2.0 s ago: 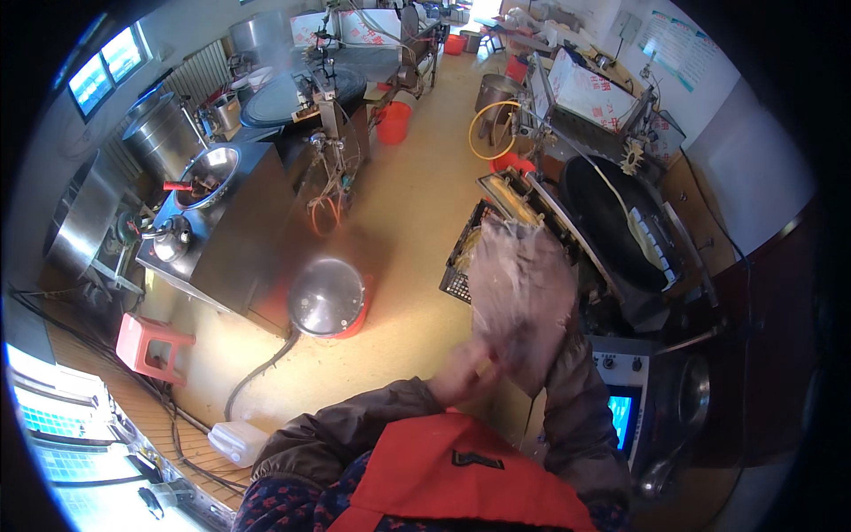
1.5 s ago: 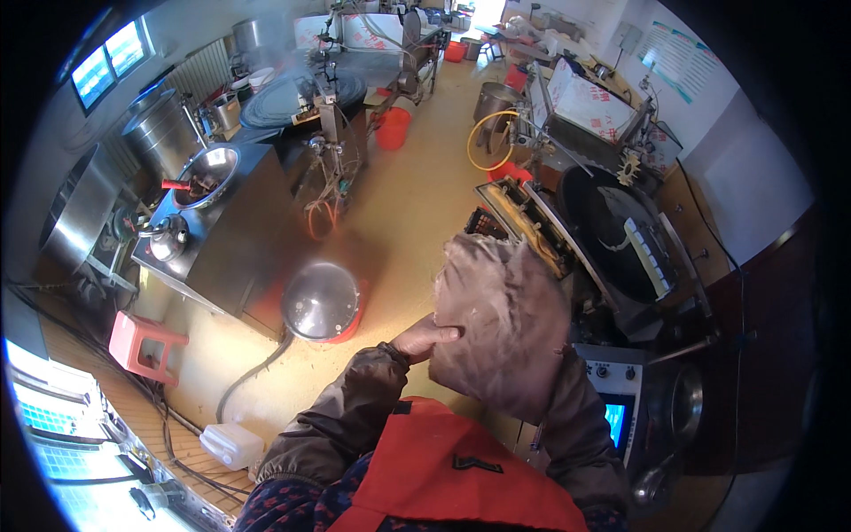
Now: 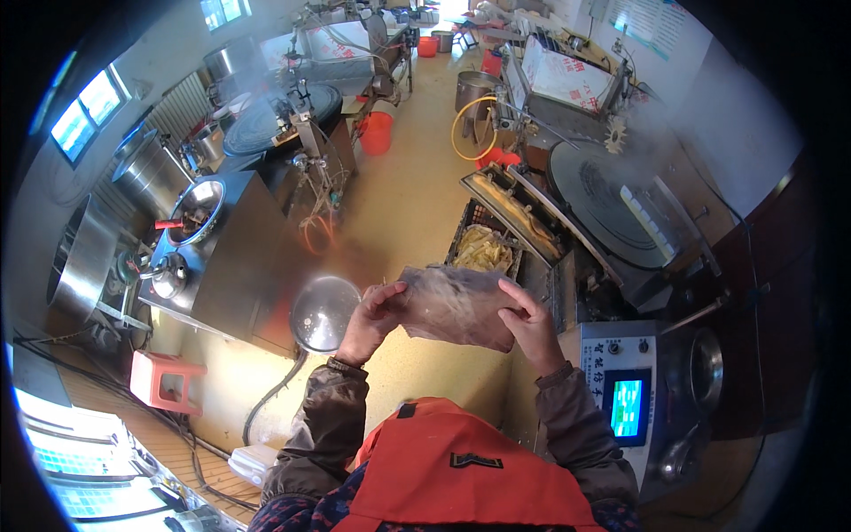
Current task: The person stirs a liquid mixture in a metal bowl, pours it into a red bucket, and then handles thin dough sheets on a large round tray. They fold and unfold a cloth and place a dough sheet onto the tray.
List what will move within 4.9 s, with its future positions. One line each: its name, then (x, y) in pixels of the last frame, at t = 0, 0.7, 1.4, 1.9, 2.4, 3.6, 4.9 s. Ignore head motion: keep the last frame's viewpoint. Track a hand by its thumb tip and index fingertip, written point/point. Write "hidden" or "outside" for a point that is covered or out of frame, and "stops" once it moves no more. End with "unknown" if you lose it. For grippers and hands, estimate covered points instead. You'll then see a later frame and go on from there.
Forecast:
brown cloth: (456, 307) (455, 326) (462, 318) (459, 322) (454, 337) (422, 325) (406, 354)
left hand: (404, 317)/(402, 283) (407, 317)/(402, 306) (427, 334)/(415, 290) (415, 329)/(412, 303) (414, 339)/(418, 329) (401, 315)/(410, 303) (406, 339)/(421, 337)
right hand: (501, 313)/(503, 280) (507, 297)/(512, 293) (512, 275)/(509, 260) (499, 331)/(488, 295) (500, 313)/(502, 302) (452, 362)/(454, 328) (408, 370)/(408, 364)

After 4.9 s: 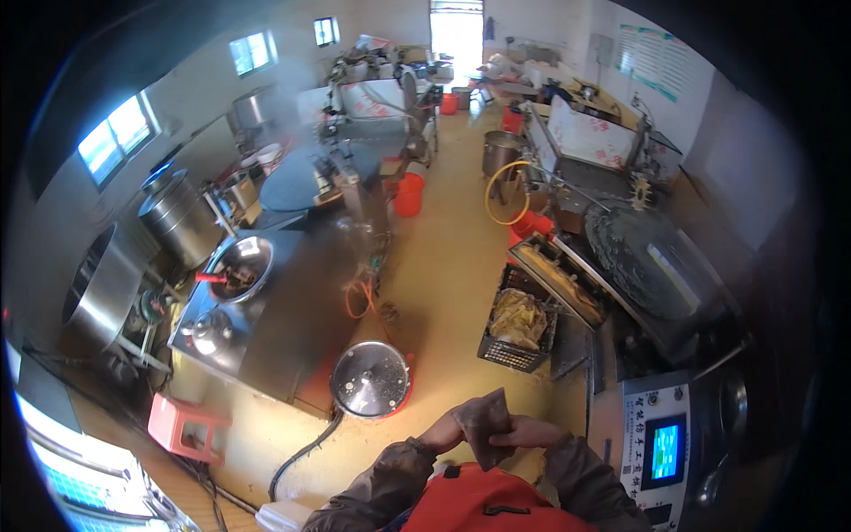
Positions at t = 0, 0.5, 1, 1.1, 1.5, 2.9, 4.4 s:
brown cloth: (484, 426) (510, 396) (494, 397) (492, 396) (372, 415) (176, 307) hidden
left hand: (485, 412)/(498, 410) (520, 403)/(520, 388) (494, 411)/(499, 401) (492, 412)/(497, 396) (370, 417)/(377, 408) (173, 311)/(175, 307) (293, 387)/(293, 390)
right hand: (488, 441)/(482, 435) (512, 409)/(506, 402) (498, 401)/(491, 395) (494, 400)/(488, 393) (374, 405)/(371, 392) (343, 396)/(344, 399) (459, 456)/(456, 458)

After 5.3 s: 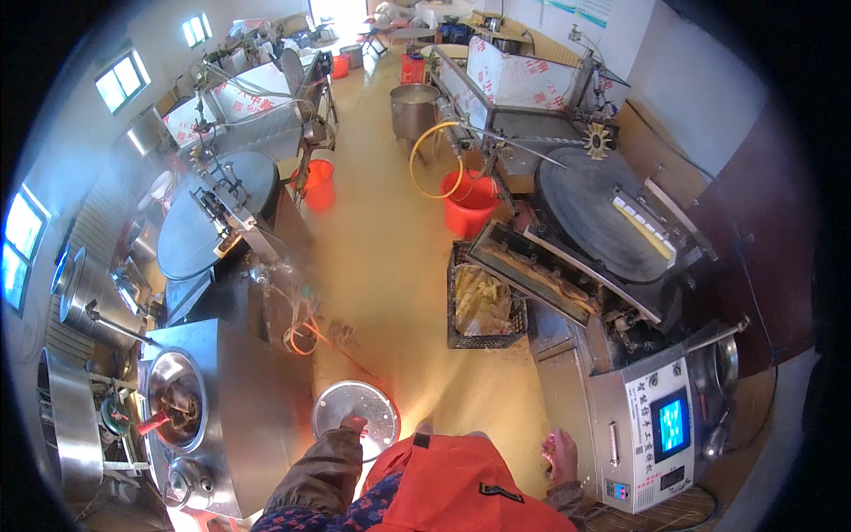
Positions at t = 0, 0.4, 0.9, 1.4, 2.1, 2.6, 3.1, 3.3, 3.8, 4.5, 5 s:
left hand: (365, 420)/(365, 420) (359, 407)/(360, 410) (344, 336)/(342, 341) (343, 236)/(345, 239) (333, 171)/(329, 174) (357, 116)/(356, 119) (355, 97)/(354, 100) (349, 93)/(348, 96) (344, 74)/(344, 78) (368, 60)/(368, 62) (377, 55)/(377, 57)
right hand: (559, 429)/(551, 434) (538, 332)/(528, 339) (467, 238)/(460, 248) (426, 171)/(423, 178) (402, 108)/(400, 113) (412, 93)/(410, 98) (398, 69)/(397, 73) (393, 64)/(392, 67) (386, 49)/(384, 51) (402, 49)/(401, 52) (421, 53)/(421, 60)

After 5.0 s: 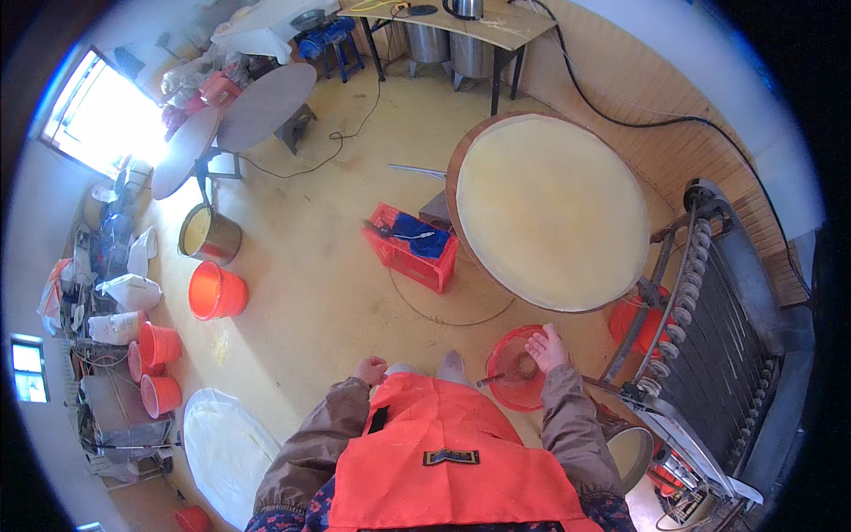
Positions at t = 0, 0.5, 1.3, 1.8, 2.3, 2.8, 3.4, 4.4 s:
large round thin dough sheet: (552, 211) (552, 211) (550, 209) (551, 209) (563, 187) (549, 207) stops
left hand: (386, 364)/(386, 363) (423, 291)/(422, 291) (458, 231)/(452, 233) (457, 226)/(450, 226) (522, 163)/(517, 161) (479, 215)/(474, 212) (470, 212)/(461, 208) (475, 203)/(467, 205)
right hand: (551, 324)/(542, 328) (556, 320)/(549, 327) (558, 320)/(554, 319) (558, 319)/(555, 319) (582, 303)/(578, 298) (581, 316)/(585, 315) (572, 319)/(574, 318) (569, 320)/(572, 318)

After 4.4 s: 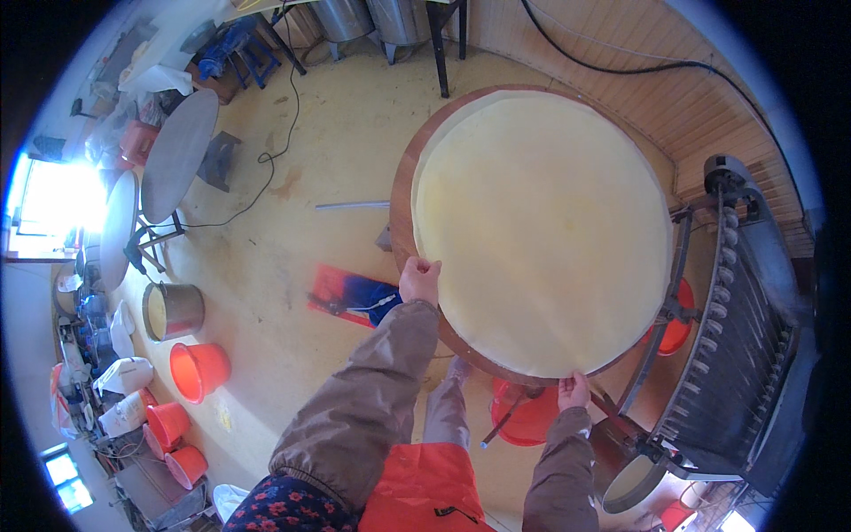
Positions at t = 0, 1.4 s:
large round thin dough sheet: (543, 237) (581, 241)
left hand: (438, 264)/(427, 267) (520, 261)/(509, 223)
right hand: (577, 371)/(580, 366) (644, 372)/(655, 360)

